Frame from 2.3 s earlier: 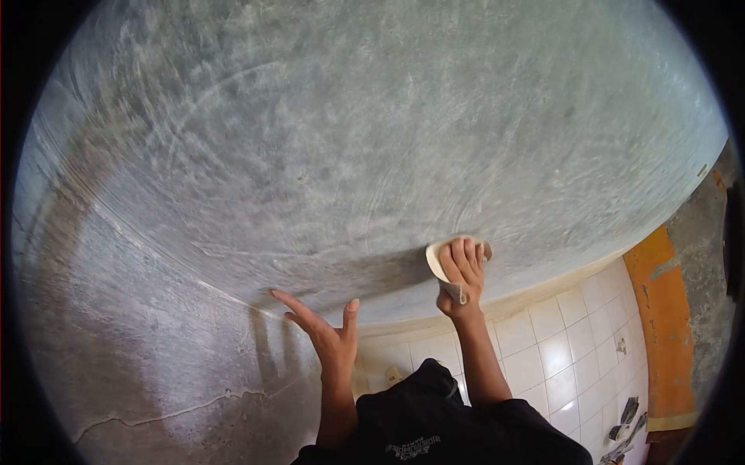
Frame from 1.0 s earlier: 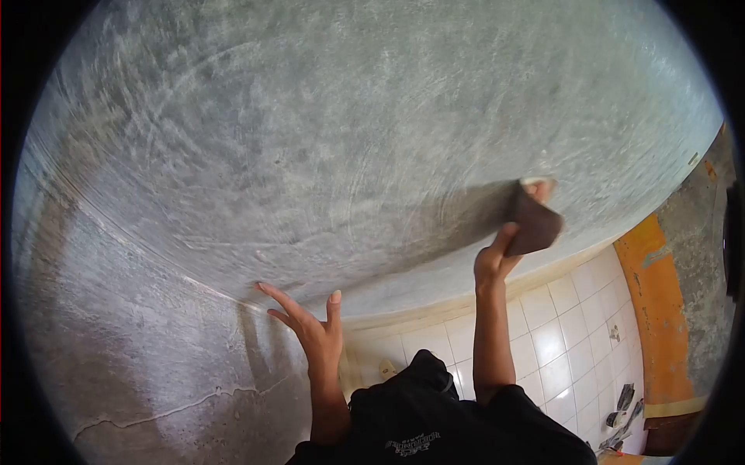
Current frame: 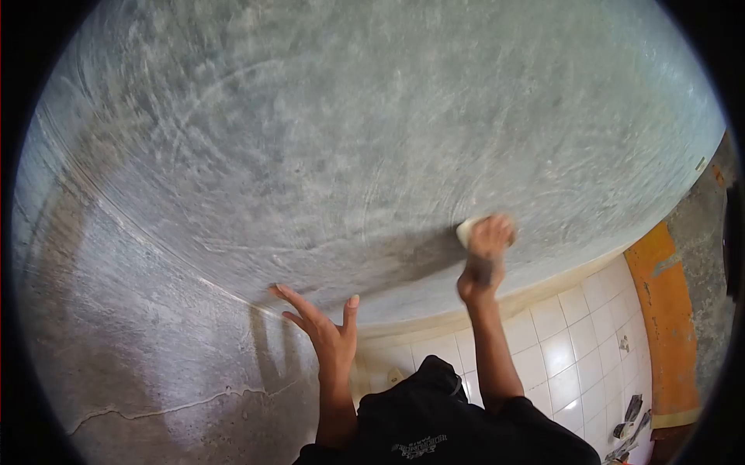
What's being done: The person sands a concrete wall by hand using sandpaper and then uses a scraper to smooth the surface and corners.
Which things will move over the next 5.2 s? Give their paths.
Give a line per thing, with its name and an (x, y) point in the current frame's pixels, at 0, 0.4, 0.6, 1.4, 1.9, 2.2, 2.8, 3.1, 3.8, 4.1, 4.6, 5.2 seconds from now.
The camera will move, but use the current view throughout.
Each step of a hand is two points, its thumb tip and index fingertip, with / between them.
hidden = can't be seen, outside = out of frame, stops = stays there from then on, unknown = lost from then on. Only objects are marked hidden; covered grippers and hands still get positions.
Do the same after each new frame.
folded sheet of sandpaper, dark brown with cream backing: (483, 242) (508, 232) (455, 244) (420, 265) (445, 266) (403, 287) (418, 279) (441, 249) (503, 226) (418, 278) (465, 261) (595, 171)
right hand: (469, 251)/(474, 223) (484, 237)/(501, 207) (449, 256)/(440, 230) (427, 269)/(418, 242) (433, 276)/(437, 245) (400, 301)/(394, 275) (413, 285)/(412, 259) (430, 271)/(439, 232) (476, 237)/(492, 206) (426, 274)/(426, 249) (460, 266)/(464, 236) (562, 182)/(586, 146)

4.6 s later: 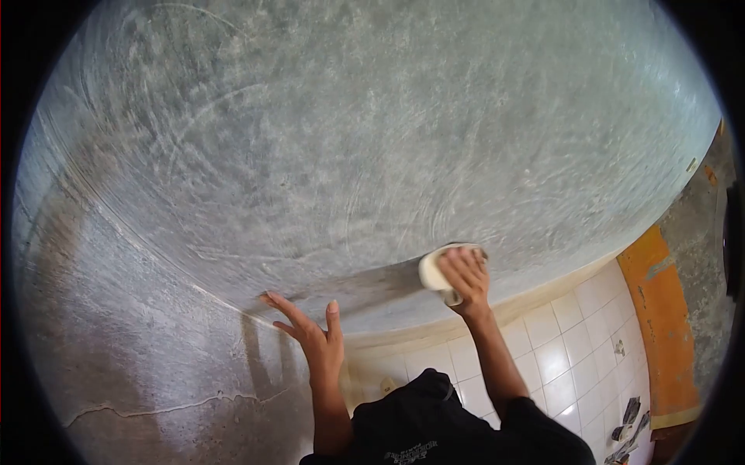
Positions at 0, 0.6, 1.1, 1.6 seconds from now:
folded sheet of sandpaper, dark brown with cream backing: (448, 269) (573, 177) (627, 146) (637, 78)
right hand: (443, 274)/(447, 244) (540, 189)/(563, 153) (596, 158)/(617, 124) (626, 111)/(630, 67)

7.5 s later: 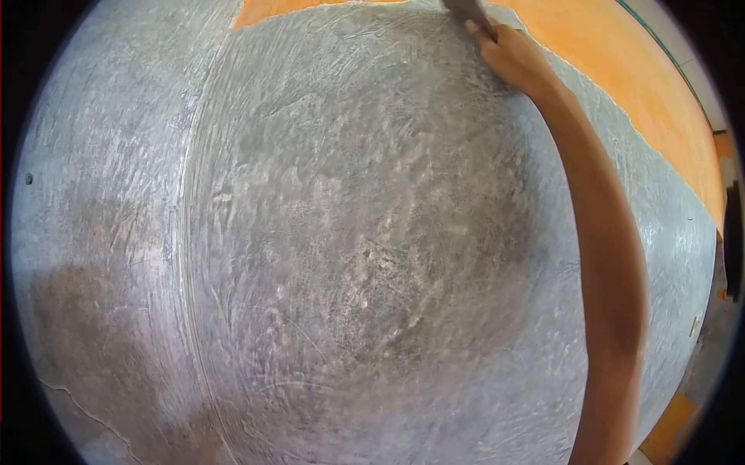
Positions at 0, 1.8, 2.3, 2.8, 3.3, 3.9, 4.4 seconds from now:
folded sheet of sandpaper, dark brown with cream backing: hidden hidden hidden hidden (503, 23) (514, 31) (544, 53)

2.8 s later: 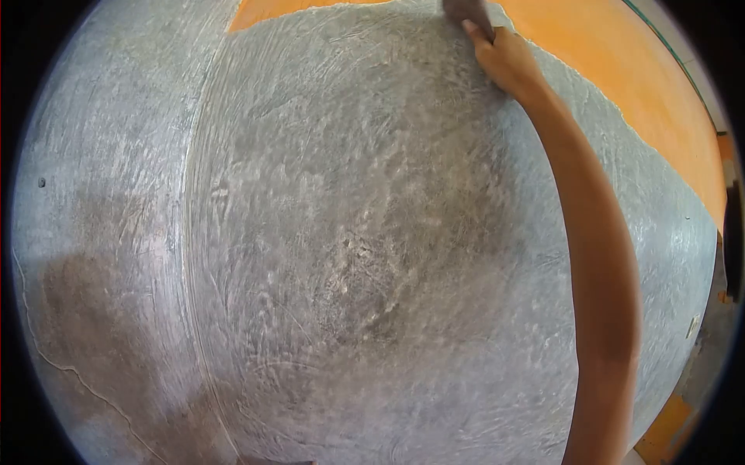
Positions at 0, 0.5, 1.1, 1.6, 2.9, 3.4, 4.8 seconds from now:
folded sheet of sandpaper, dark brown with cream backing: hidden (483, 20) (494, 27) (526, 48) (617, 116) (501, 234) (449, 433)

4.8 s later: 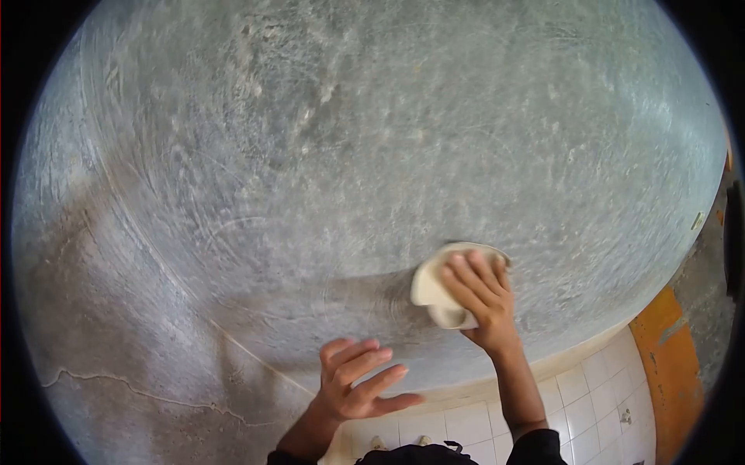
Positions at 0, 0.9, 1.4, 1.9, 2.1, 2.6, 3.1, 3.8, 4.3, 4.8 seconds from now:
folded sheet of sandpaper, dark brown with cream backing: (454, 282) (284, 276) (311, 290) (272, 324) (204, 313) (257, 338) (333, 336) (261, 337) (297, 347) (307, 368)
left hand: (415, 390)/(398, 364) (323, 294)/(285, 269) (353, 302)/(306, 278) (294, 327)/(268, 313) (243, 317)/(234, 313) (286, 340)/(271, 333) (340, 345)/(318, 327) (299, 338)/(289, 332) (318, 353)/(303, 346) (319, 366)/(323, 363)
right hand: (450, 304)/(448, 275) (502, 311)/(502, 304) (506, 310)/(509, 301) (505, 314)/(505, 304) (501, 319)/(505, 308) (494, 322)/(498, 311) (495, 323)/(496, 313) (495, 321)/(496, 311) (491, 319)/(491, 310) (489, 318)/(490, 309)

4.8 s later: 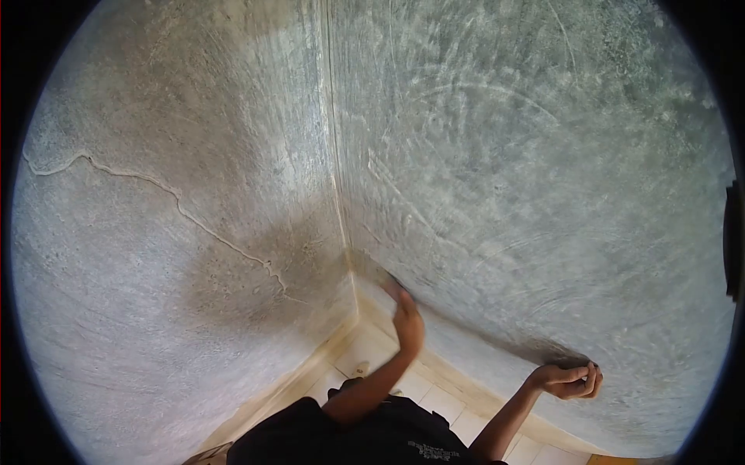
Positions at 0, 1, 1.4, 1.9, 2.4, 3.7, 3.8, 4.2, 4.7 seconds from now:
folded sheet of sandpaper, dark brown with cream backing: (389, 282) (402, 301) (406, 300) (391, 293) (412, 302) (422, 312) (413, 312) (423, 321) (427, 321)
left hand: (405, 290)/(406, 287) (396, 291)/(398, 291) (400, 293)/(403, 294) (392, 288)/(396, 288) (407, 294)/(415, 296) (408, 305)/(426, 305) (405, 306)/(421, 307) (413, 314)/(427, 314) (420, 317)/(434, 315)
right hand: (588, 373)/(593, 365) (584, 373)/(591, 367) (542, 360)/(544, 347) (554, 353)/(547, 345) (549, 350)/(541, 345) (552, 355)/(541, 344) (550, 356)/(540, 345) stops

